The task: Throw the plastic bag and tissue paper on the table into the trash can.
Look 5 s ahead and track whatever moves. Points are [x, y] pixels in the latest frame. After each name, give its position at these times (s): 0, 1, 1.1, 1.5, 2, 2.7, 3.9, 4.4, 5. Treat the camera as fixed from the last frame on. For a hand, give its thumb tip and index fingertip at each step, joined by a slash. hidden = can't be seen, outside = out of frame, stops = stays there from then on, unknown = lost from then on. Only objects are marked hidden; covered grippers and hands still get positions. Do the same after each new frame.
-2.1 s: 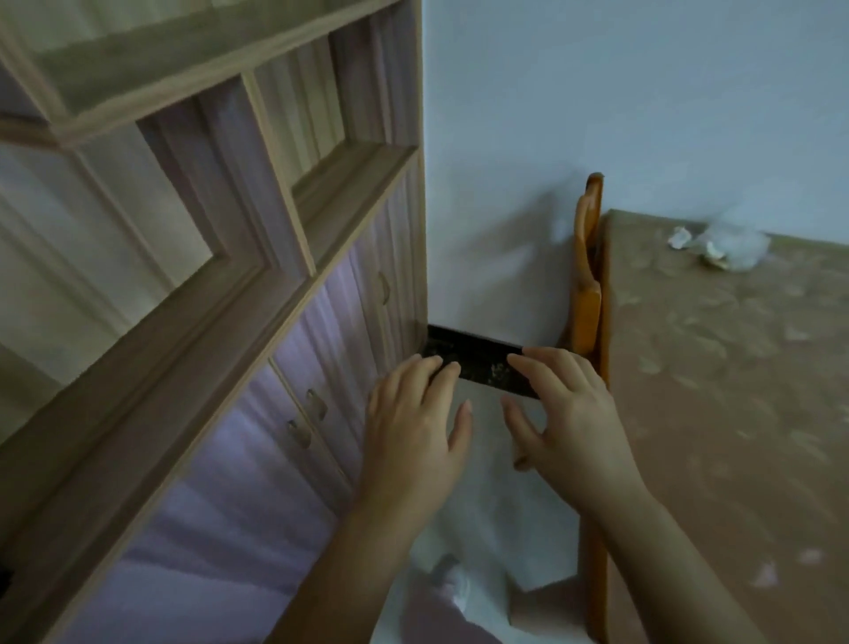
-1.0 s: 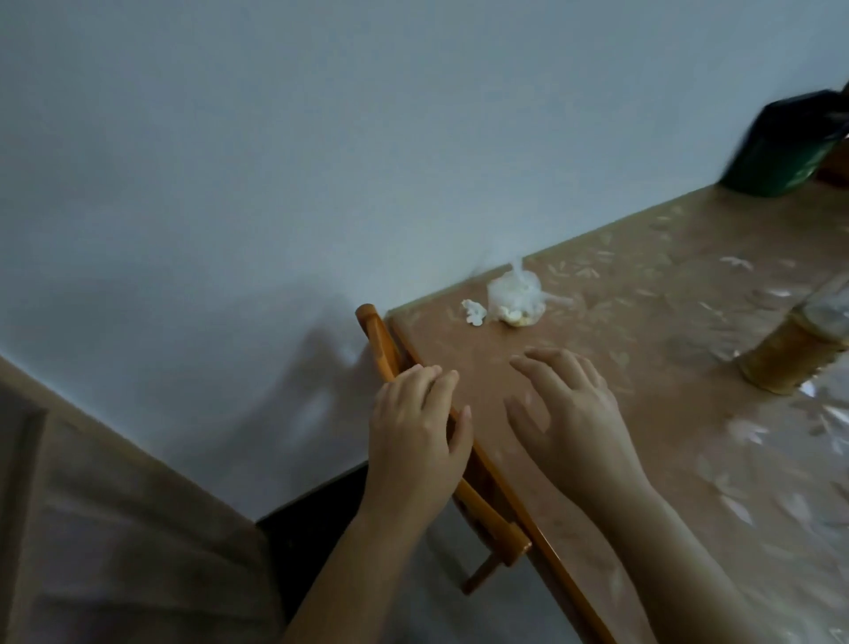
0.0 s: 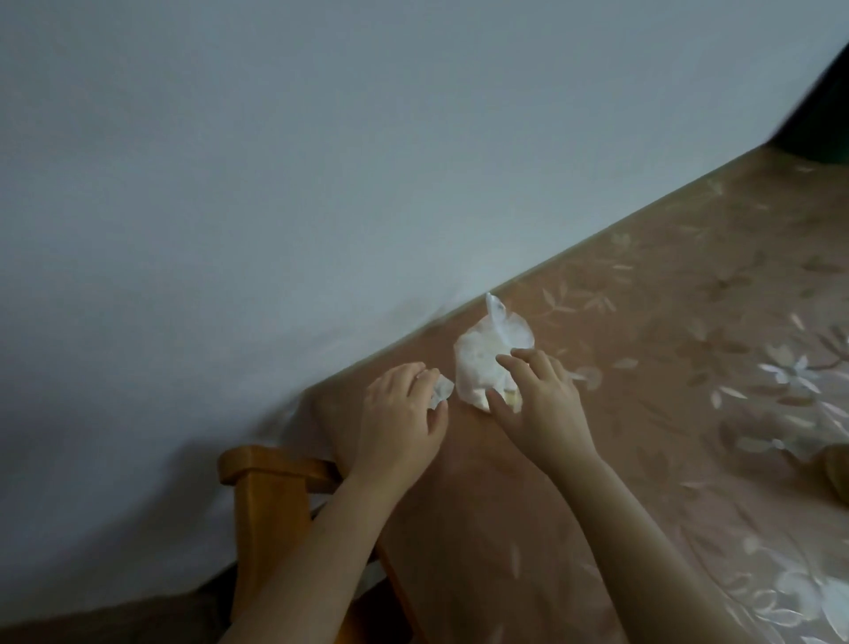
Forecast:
crumpled white tissue paper: [439, 389] [446, 407] [445, 410] [453, 428] [444, 573] outside hidden hidden hidden
translucent white plastic bag: [490, 356] [494, 360] [497, 364] [514, 400] [554, 508] outside hidden hidden hidden
left hand: [440, 399]/[432, 381] [447, 410]/[447, 394] [448, 412]/[447, 394] [460, 432]/[457, 408] [463, 582]/[458, 540] unknown
right hand: [491, 396]/[502, 363] [491, 393]/[499, 372] [496, 397]/[501, 381] [519, 420]/[515, 408] [560, 539]/[557, 518] outside unknown

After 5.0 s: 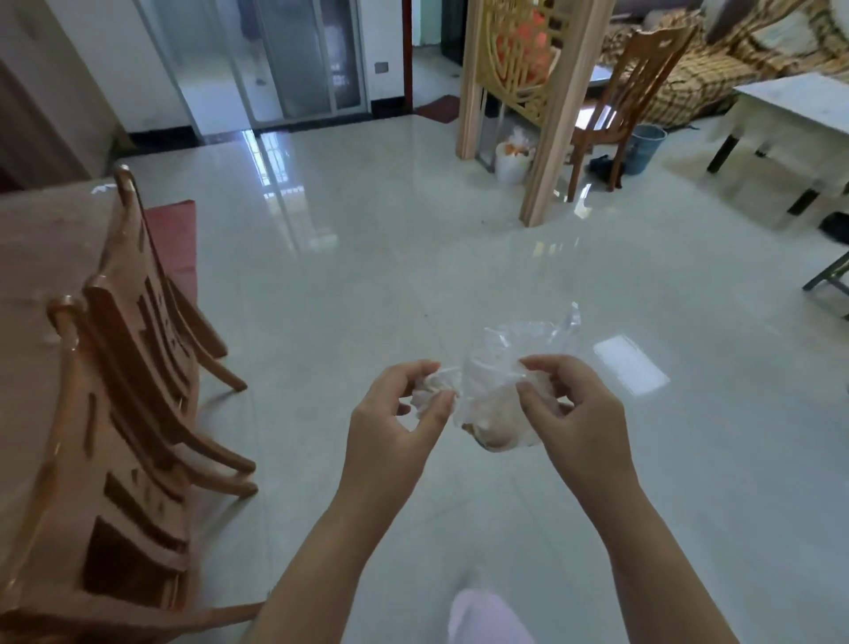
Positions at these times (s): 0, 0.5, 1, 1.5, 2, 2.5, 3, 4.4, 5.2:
crumpled white tissue paper: [436, 389] [415, 215] [299, 116] [258, 84] [202, 45] [106, 28] [42, 29] outside outside
translucent white plastic bag: [511, 382] [460, 216] [338, 117] [285, 76] [225, 46] [126, 22] [60, 28] outside outside
left hand: [452, 395]/[447, 372] [426, 219]/[421, 205] [308, 122]/[301, 103] [266, 87]/[258, 71] [209, 48]/[201, 36] [113, 33]/[103, 17] [46, 28]/[37, 22] outside outside
right hand: [516, 389]/[518, 370] [465, 222]/[461, 203] [345, 122]/[338, 106] [290, 80]/[283, 65] [228, 50]/[220, 37] [131, 28]/[121, 12] [66, 32]/[55, 20] outside outside

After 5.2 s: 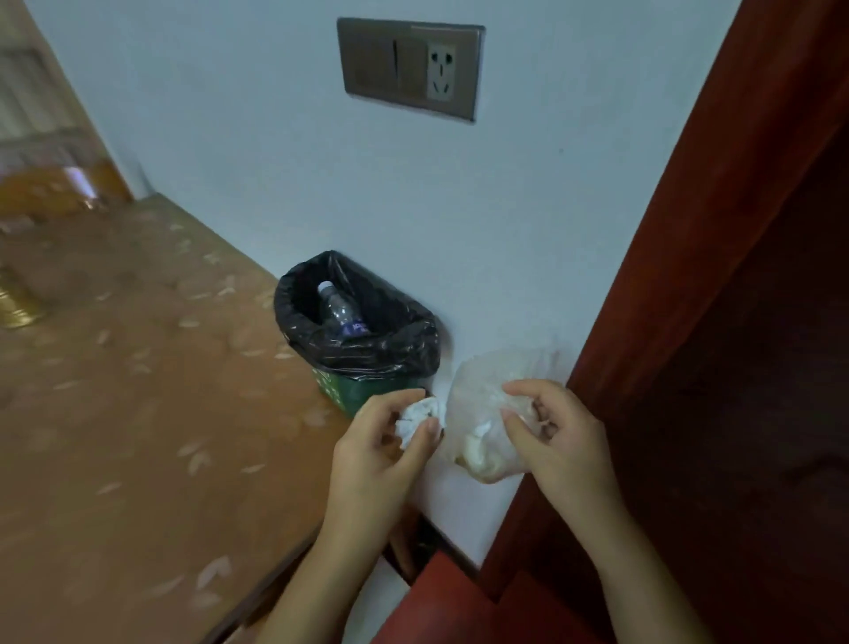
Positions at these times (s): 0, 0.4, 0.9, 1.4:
crumpled white tissue paper: [419, 420] [308, 347] [286, 303] [315, 293]
translucent white plastic bag: [495, 410] [387, 340] [349, 286] [363, 260]
left hand: [436, 422]/[435, 400] [320, 350]/[315, 328] [294, 303]/[292, 286] [323, 293]/[313, 278]
right hand: [503, 418]/[499, 393] [397, 343]/[389, 320] [360, 287]/[350, 267] [369, 266]/[360, 245]

